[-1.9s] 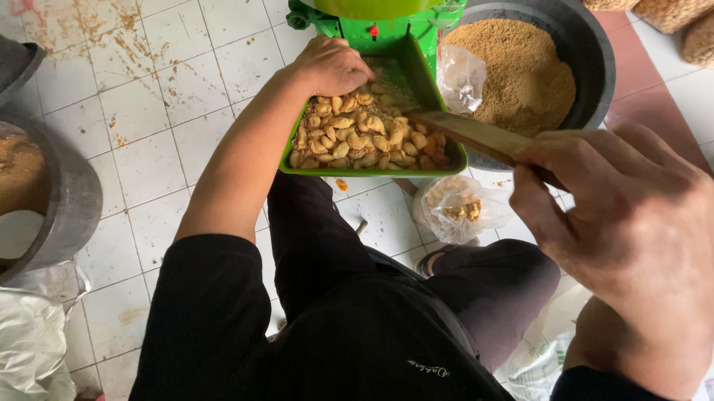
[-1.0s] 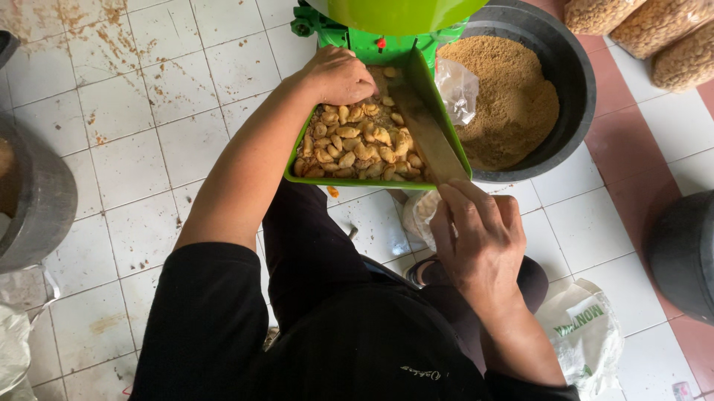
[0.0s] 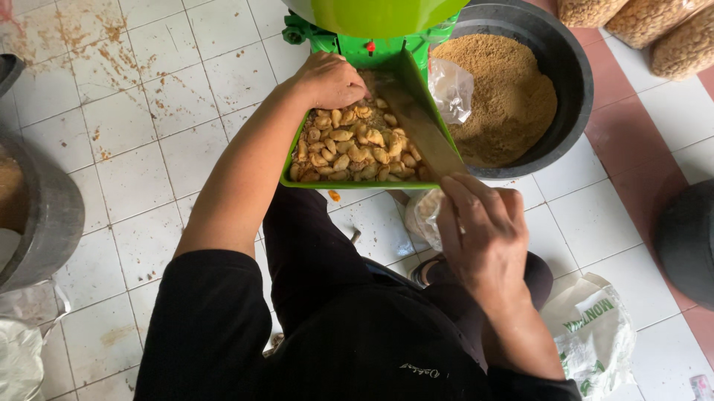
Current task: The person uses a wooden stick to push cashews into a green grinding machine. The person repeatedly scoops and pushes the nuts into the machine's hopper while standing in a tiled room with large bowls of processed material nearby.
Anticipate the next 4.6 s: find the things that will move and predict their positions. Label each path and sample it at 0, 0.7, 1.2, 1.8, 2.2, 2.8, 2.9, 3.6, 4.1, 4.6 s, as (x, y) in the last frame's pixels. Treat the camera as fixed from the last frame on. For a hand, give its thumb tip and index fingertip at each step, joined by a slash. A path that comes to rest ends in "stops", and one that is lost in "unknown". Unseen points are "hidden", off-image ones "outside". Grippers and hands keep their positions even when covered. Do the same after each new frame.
flat wooden stick: (419, 128) (416, 122) (418, 116) (433, 124) (423, 120) (420, 111) (418, 111) (416, 119) (430, 129) (441, 148)
right hand: (451, 208)/(454, 189) (444, 179)/(444, 164) (433, 176)/(435, 157) (448, 184)/(452, 164) (440, 182)/(445, 161) (437, 171)/(438, 149) (432, 165)/(435, 143) (422, 178)/(423, 154) (462, 193)/(468, 164) (460, 214)/(477, 182)

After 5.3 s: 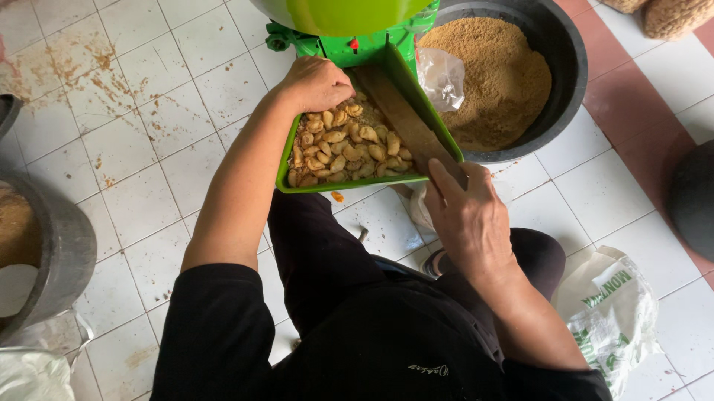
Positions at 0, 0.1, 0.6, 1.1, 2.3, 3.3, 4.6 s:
flat wooden stick: (404, 120) (402, 116) (418, 117) (410, 112) (495, 131) (433, 126) (414, 113)
right hand: (429, 184)/(435, 156) (426, 180)/(432, 154) (429, 179)/(438, 151) (425, 164)/(427, 138) (519, 136)/(527, 115) (447, 177)/(458, 154) (436, 168)/(444, 145)

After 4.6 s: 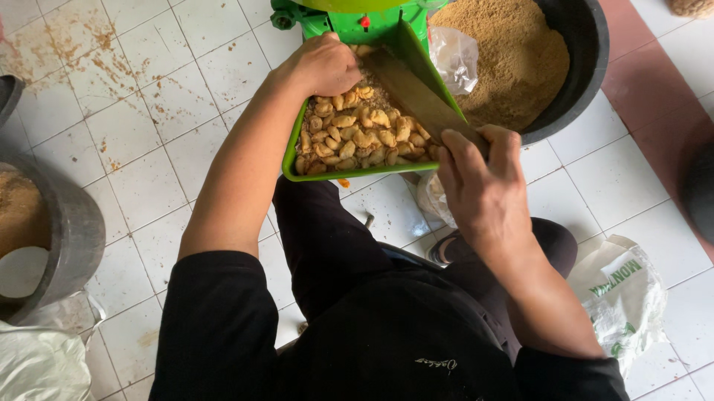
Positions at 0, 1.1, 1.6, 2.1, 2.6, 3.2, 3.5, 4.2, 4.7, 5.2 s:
flat wooden stick: (422, 100) (422, 94) (461, 128) (425, 112) (461, 118) (439, 113) (402, 118) (398, 103) (420, 109) (401, 109)
left hand: (351, 73)/(344, 80) (345, 71)/(337, 79) (353, 68)/(357, 66) (345, 72)/(339, 71) (348, 73)/(351, 74) (315, 112)/(298, 70) (324, 114)/(297, 73) stops
right hand: (445, 159)/(454, 134) (440, 136)/(451, 115) (481, 165)/(493, 141) (437, 164)/(448, 137) (511, 176)/(519, 158) (494, 153)/(502, 133) (440, 182)/(445, 162) (413, 164)/(424, 142) (453, 167)/(462, 144) (433, 170)/(438, 148)

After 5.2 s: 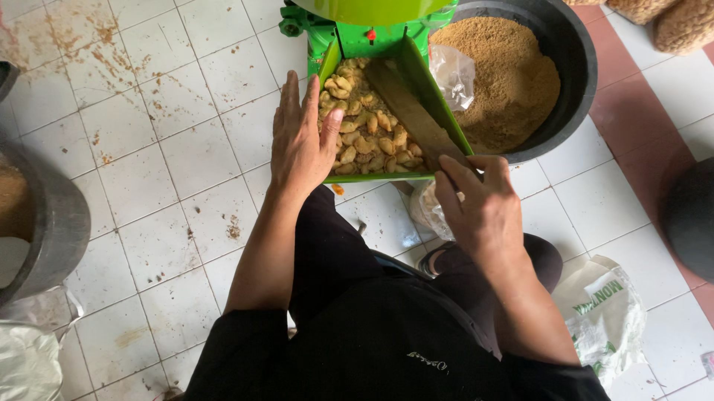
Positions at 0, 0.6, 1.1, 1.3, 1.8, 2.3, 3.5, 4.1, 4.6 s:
flat wooden stick: (414, 117) (424, 126) (405, 111) (422, 126) (418, 110) (451, 130) (544, 185) (455, 129) (426, 105)
left hand: (339, 114)/(310, 77) (341, 115)/(311, 75) (340, 113)/(309, 74) (341, 114)/(309, 74) (341, 114)/(312, 76) (332, 112)/(310, 80) (368, 120)/(369, 98) (395, 140)/(374, 150) (347, 128)/(350, 103)
right hand: (440, 177)/(447, 156) (445, 191)/(452, 168) (422, 168)/(429, 148) (448, 194)/(457, 172) (430, 167)/(439, 147) (440, 184)/(466, 166) (606, 225)/(627, 215) (501, 171)/(518, 159) (455, 163)/(461, 146)

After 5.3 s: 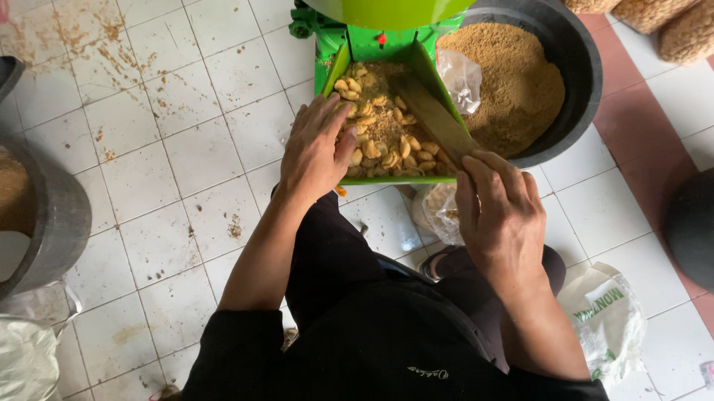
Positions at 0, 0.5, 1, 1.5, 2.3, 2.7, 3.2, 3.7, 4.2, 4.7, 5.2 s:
flat wooden stick: (436, 120) (431, 117) (416, 108) (466, 146) (415, 111) (441, 129) (417, 120) (415, 111) (473, 147) (455, 135) (451, 139)
right hand: (458, 167)/(467, 152) (457, 184)/(464, 163) (434, 162)/(436, 143) (493, 195)/(503, 175) (433, 164)/(438, 147) (480, 184)/(483, 163) (434, 180)/(438, 159) (432, 166)/(437, 145) (531, 194)/(541, 189) (495, 178)/(503, 169) (470, 187)/(478, 176)

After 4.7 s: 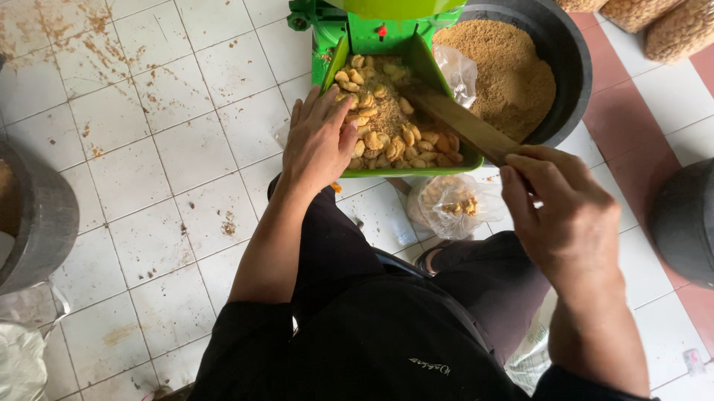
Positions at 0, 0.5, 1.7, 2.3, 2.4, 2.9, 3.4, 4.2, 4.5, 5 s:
flat wooden stick: (466, 126) (462, 130) hidden (402, 74) (409, 76) (395, 67) (455, 121) (397, 78) (392, 70) (400, 73)
right hand: (506, 169)/(514, 160) (480, 178)/(489, 166) (393, 189)/(403, 158) (405, 138)/(412, 107) (408, 129)/(419, 99) (402, 131)/(408, 107) (471, 179)/(478, 153) (407, 133)/(413, 116) (395, 130)/(401, 108) (400, 129)/(412, 105)

